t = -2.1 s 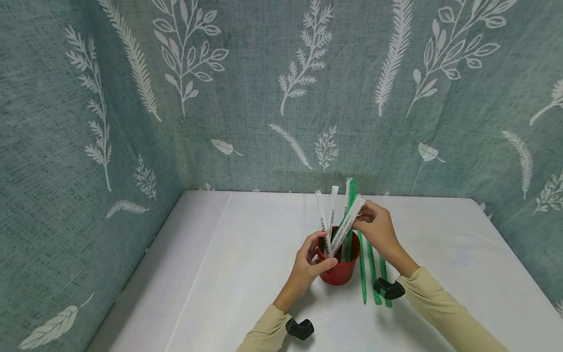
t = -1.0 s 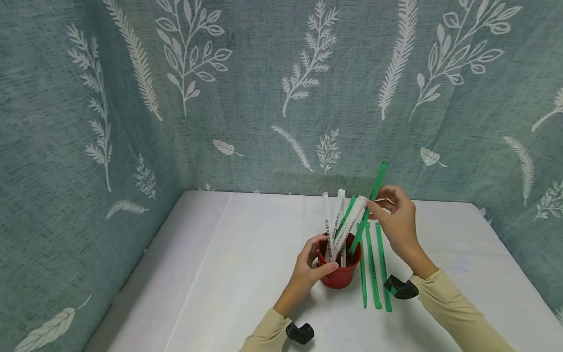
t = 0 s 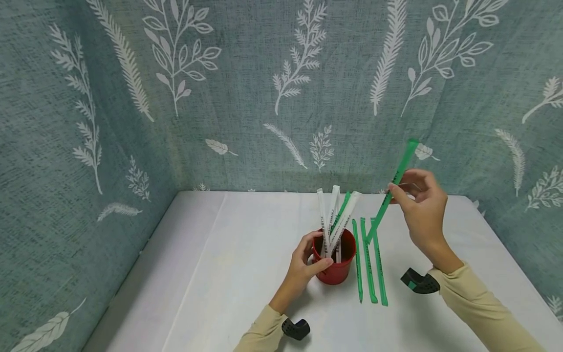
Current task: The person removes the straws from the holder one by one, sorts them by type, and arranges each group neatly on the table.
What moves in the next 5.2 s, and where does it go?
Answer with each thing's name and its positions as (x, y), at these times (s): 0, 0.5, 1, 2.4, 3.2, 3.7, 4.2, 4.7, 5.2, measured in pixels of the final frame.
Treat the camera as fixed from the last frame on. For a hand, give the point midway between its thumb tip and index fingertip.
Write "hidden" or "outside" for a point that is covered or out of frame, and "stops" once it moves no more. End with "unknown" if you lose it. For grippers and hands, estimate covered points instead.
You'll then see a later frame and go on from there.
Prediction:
green wrapped straw: (389, 195) (399, 199) (401, 208) (397, 240) (395, 249) (393, 255) (391, 257) (393, 258) (395, 261)
right hand: (387, 180) (394, 185) (394, 192) (389, 217) (381, 226) (379, 234) (379, 238) (381, 238) (373, 228)

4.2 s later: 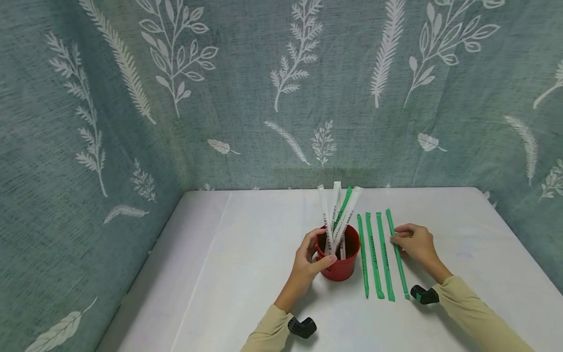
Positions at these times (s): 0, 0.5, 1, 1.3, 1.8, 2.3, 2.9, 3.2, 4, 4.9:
right hand: (385, 232) (387, 233) (378, 223) (372, 214) (366, 206) (361, 202) (350, 201) (348, 201) (340, 202) (335, 202)

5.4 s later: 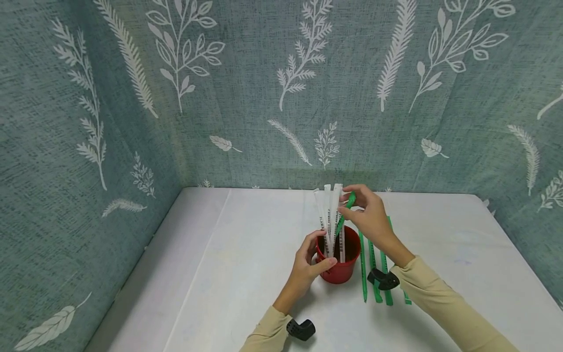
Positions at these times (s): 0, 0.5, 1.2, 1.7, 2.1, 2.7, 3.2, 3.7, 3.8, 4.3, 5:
green wrapped straw: (340, 223) (344, 225) (352, 223) (363, 217) (371, 211) (386, 198) (400, 195) (413, 197) (416, 199) (420, 205) (422, 216)
right hand: (332, 199) (335, 207) (349, 204) (365, 192) (375, 185) (393, 174) (409, 171) (422, 171) (422, 172) (422, 177) (419, 184)

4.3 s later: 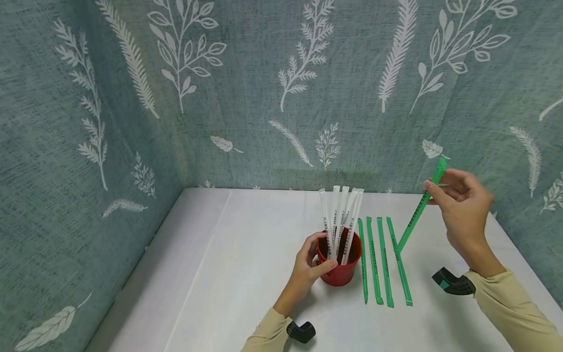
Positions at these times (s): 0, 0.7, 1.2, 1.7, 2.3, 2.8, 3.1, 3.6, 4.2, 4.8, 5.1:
green wrapped straw: (421, 206) (419, 213) (425, 219) (424, 223) (423, 231) (418, 245) (411, 255) (412, 261) stops
right hand: (423, 178) (420, 185) (418, 189) (417, 193) (407, 199) (397, 211) (394, 219) (393, 228) (396, 223) (382, 210) (374, 209)

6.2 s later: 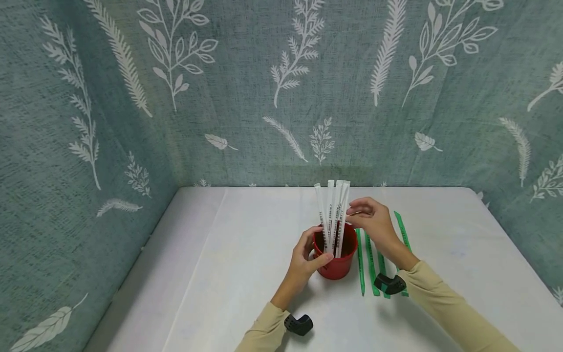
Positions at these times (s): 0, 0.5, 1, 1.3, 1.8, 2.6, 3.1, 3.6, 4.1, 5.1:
white wrapped straw: (342, 220) (341, 220) (351, 216) (358, 210) (373, 198) (396, 190) (410, 196) (418, 202) (422, 209) (422, 223)
right hand: (339, 209) (334, 210) (344, 204) (354, 196) (370, 181) (395, 171) (405, 177) (410, 182) (413, 186) (412, 197)

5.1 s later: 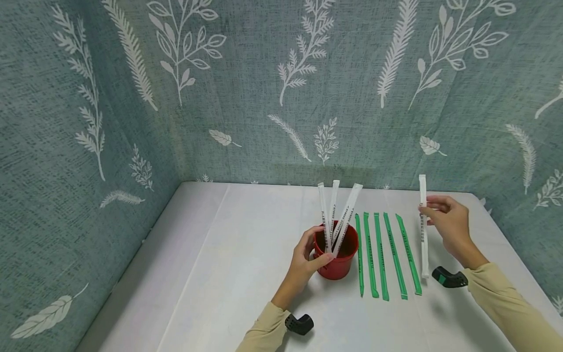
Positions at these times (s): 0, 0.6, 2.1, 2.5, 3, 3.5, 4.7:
white wrapped straw: (424, 227) (423, 235) (417, 243) (418, 247) (419, 248) (419, 248) hidden
right hand: (414, 201) (413, 209) (404, 224) (405, 229) (406, 225) (393, 212) (362, 202)

